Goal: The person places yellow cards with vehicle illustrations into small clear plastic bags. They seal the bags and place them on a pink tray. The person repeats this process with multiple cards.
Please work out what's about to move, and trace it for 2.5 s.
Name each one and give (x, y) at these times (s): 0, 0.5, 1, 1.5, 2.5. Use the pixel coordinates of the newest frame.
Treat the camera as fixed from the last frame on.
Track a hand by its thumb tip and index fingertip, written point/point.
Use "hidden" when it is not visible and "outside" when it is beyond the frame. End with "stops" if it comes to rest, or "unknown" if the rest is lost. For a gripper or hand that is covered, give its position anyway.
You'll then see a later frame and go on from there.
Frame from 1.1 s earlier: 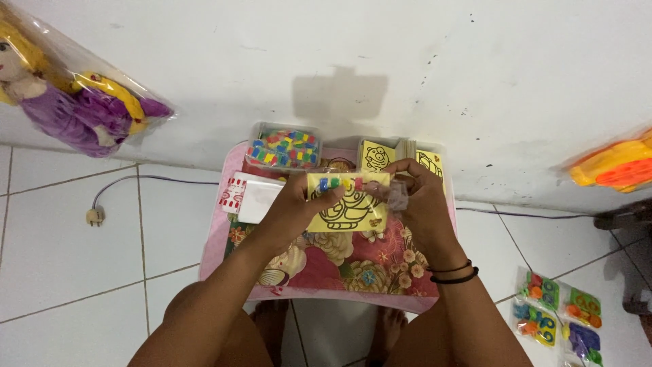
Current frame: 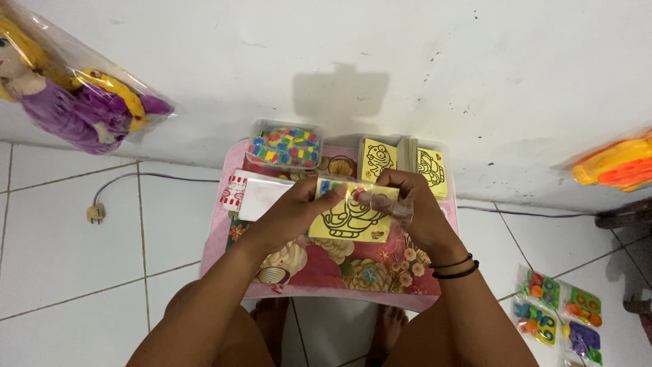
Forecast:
yellow vehicle card in clear plastic bag: (354, 211) (324, 180) (309, 167) (305, 169) (304, 168)
left hand: (329, 188)/(331, 206) (310, 152)/(318, 167) (281, 137)/(296, 147) (280, 143)/(296, 155) (285, 143)/(297, 155)
right hand: (362, 201)/(368, 202) (400, 158)/(391, 167) (354, 185)/(355, 181) (353, 182)/(354, 174) (373, 169)/(375, 152)

